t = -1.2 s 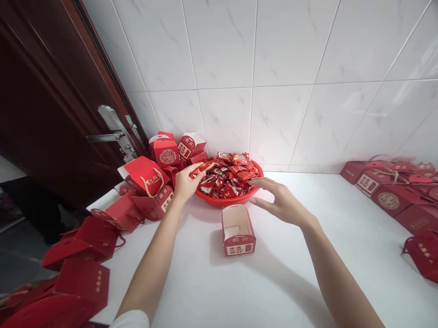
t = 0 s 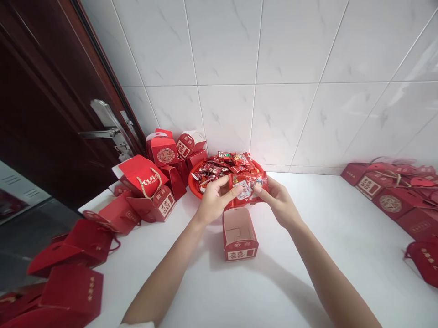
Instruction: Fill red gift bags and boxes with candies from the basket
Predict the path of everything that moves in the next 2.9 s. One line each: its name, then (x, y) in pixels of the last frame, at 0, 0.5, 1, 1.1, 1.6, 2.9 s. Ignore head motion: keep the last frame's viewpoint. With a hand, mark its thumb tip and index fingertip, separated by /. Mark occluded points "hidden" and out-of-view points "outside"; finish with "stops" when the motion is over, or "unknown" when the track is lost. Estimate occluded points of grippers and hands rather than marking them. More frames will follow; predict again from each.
red candy packet: (248, 186) (255, 184) (278, 172) (276, 171) (271, 175) (264, 179)
left hand: (246, 187)/(247, 180) (253, 196)/(253, 183) (209, 179)/(210, 173) (210, 181)/(211, 176) (213, 169)/(212, 168) (217, 190)/(222, 179)
right hand: (254, 185)/(248, 181) (259, 186)/(256, 177) (278, 173)/(279, 171) (278, 173)/(278, 171) (270, 177)/(271, 176) (262, 180)/(266, 179)

